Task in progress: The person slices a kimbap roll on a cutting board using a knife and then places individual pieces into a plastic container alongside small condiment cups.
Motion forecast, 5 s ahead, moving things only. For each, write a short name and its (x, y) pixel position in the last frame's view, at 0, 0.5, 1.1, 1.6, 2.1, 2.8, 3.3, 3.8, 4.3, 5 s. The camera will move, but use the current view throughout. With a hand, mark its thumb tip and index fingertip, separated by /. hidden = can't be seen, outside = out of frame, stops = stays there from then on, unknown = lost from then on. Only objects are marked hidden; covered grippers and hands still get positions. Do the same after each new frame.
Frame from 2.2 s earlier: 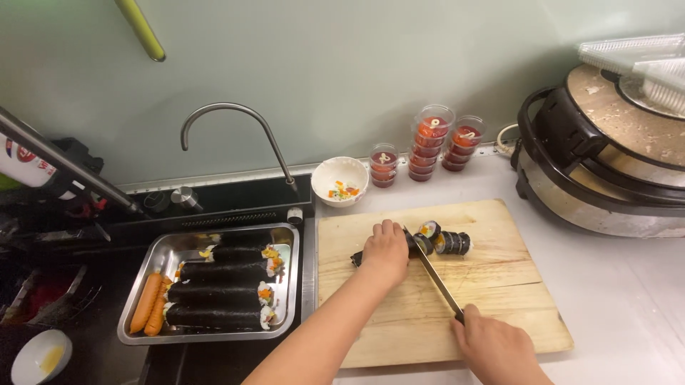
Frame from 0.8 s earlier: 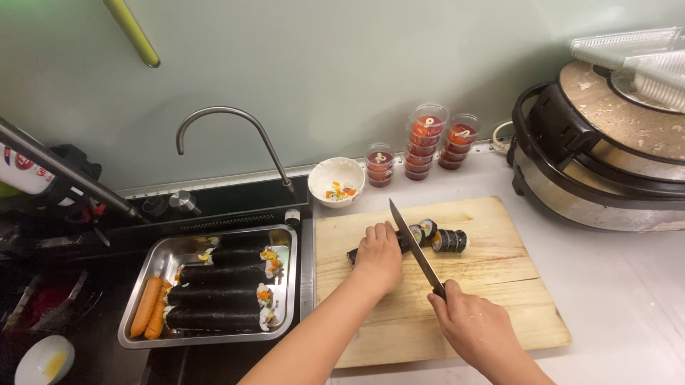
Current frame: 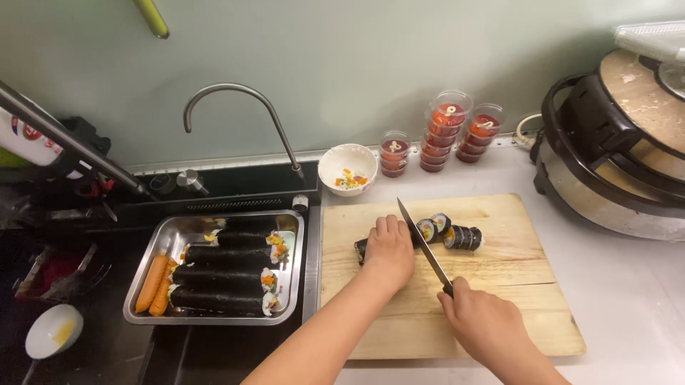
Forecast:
kitchen knife with dark wooden handle: (433, 262) (431, 261) (442, 285) (439, 281) (435, 272) (424, 259) (417, 249) (417, 251) (417, 251) (419, 261)
left hand: (400, 249)/(395, 226) (401, 245)/(395, 223) (402, 251)/(394, 222) (397, 265)/(392, 228) (394, 251)/(385, 222) (401, 251)/(389, 227) (400, 249)/(387, 226) (402, 250)/(388, 226) (394, 247)/(387, 224) (392, 247)/(387, 226)
right hand: (439, 292)/(458, 296) (435, 288)/(453, 291) (456, 326)/(477, 334) (454, 321)/(476, 328) (445, 305)/(464, 310) (430, 292)/(451, 299) (422, 281)/(443, 284) (422, 285)/(444, 289) (423, 286)/(445, 290) (428, 297)/(448, 301)

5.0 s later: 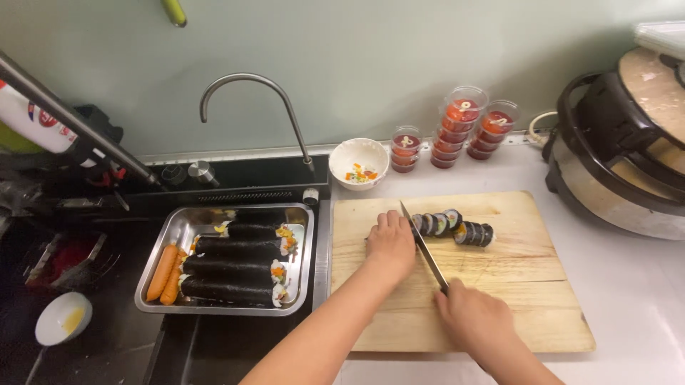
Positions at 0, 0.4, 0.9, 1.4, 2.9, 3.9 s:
kitchen knife with dark wooden handle: (430, 260) (442, 273) (433, 257) (408, 223) (423, 264) (421, 261)
left hand: (403, 245)/(398, 224) (410, 253)/(395, 216) (397, 250)/(387, 222) (396, 247)/(391, 223) (394, 247)/(388, 225) (400, 253)/(385, 229)
right hand: (439, 295)/(459, 301) (455, 314)/(477, 319) (443, 291)/(466, 298) (417, 253)/(433, 258) (429, 293)/(448, 299) (428, 298)/(450, 302)

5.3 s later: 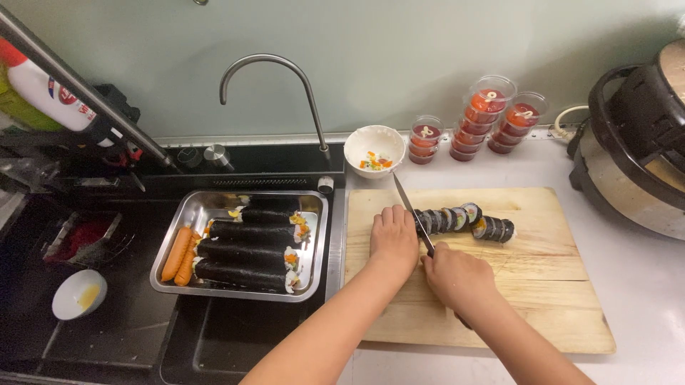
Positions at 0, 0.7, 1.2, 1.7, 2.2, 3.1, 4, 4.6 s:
kitchen knife with dark wooden handle: (420, 228) (447, 281) (445, 271) (430, 256) (433, 252) (422, 254) (429, 274) (426, 262)
left hand: (408, 235)/(403, 217) (417, 243)/(401, 217) (415, 247)/(400, 221) (401, 241)/(390, 214) (406, 248)/(391, 209) (397, 238)/(390, 216) (399, 237)/(391, 217) (398, 251)/(383, 210)
right hand: (426, 259)/(445, 266) (457, 321)/(477, 327) (455, 308)/(476, 312) (439, 290)/(460, 294) (439, 287)/(462, 292) (428, 290)/(447, 294) (438, 312)/(459, 319) (434, 298)/(456, 301)

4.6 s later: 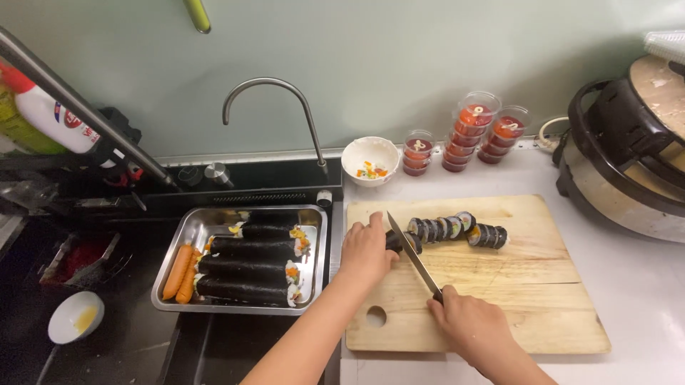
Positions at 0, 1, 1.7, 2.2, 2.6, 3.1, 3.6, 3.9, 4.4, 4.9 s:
kitchen knife with dark wooden handle: (422, 268) (415, 262) (411, 260) (410, 259) (407, 262) (410, 264) (410, 263) (408, 267) (387, 239) (384, 237)
left hand: (394, 259)/(378, 219) (388, 250)/(377, 231) (385, 252)/(379, 229) (386, 250)/(378, 227) (385, 250)/(377, 229) (386, 257)/(376, 229) (385, 259)/(369, 223) (386, 257)/(368, 234) (381, 255)/(368, 232) (377, 255)/(368, 232)
right hand: (431, 304)/(453, 306) (425, 297)/(446, 297) (419, 295)/(439, 300) (419, 295)/(440, 299) (417, 295)/(438, 298) (419, 294)/(440, 298) (420, 298)/(442, 303) (417, 301)/(440, 306) (394, 270)/(413, 275) (393, 268)/(411, 271)

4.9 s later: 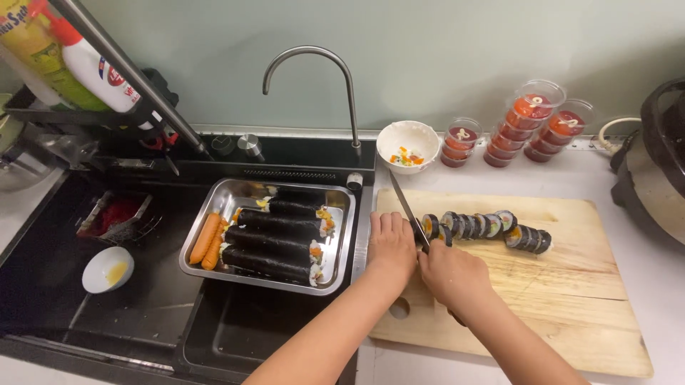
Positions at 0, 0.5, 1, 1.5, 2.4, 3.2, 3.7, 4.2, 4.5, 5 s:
kitchen knife with dark wooden handle: (415, 225) (414, 230) (433, 266) (442, 274) (428, 250) (411, 230) (411, 231) (410, 237) (414, 244) (424, 265)
right hand: (422, 256)/(439, 261) (422, 262)/(438, 269) (440, 301)/(462, 308) (452, 312)/(473, 317) (433, 285)/(454, 291) (417, 264)/(436, 270) (416, 265)/(435, 270) (415, 272)/(435, 277) (417, 277)/(437, 281) (431, 301)/(452, 308)

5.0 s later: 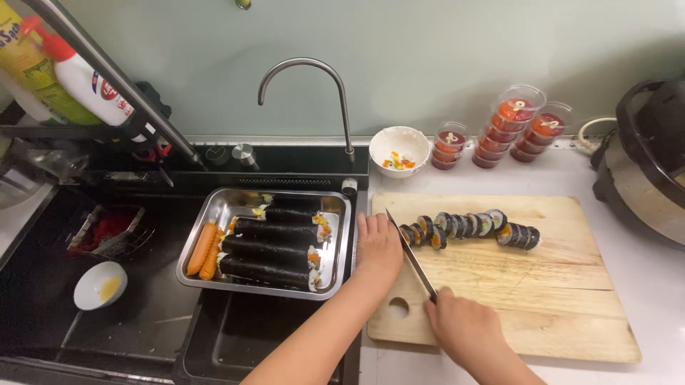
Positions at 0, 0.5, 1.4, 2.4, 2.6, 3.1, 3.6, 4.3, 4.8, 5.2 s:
kitchen knife with dark wooden handle: (418, 268) (425, 275) (525, 212) (542, 226) stops
left hand: (391, 240)/(382, 223) (398, 242)/(379, 219) (367, 260)/(365, 224) outside outside outside outside outside (566, 253)/(571, 222) (541, 243)/(543, 220)
right hand: (427, 304)/(448, 309) (433, 307)/(453, 315) (555, 235)/(559, 219) outside outside outside outside outside (568, 138)/(588, 125) (556, 112)/(565, 112)

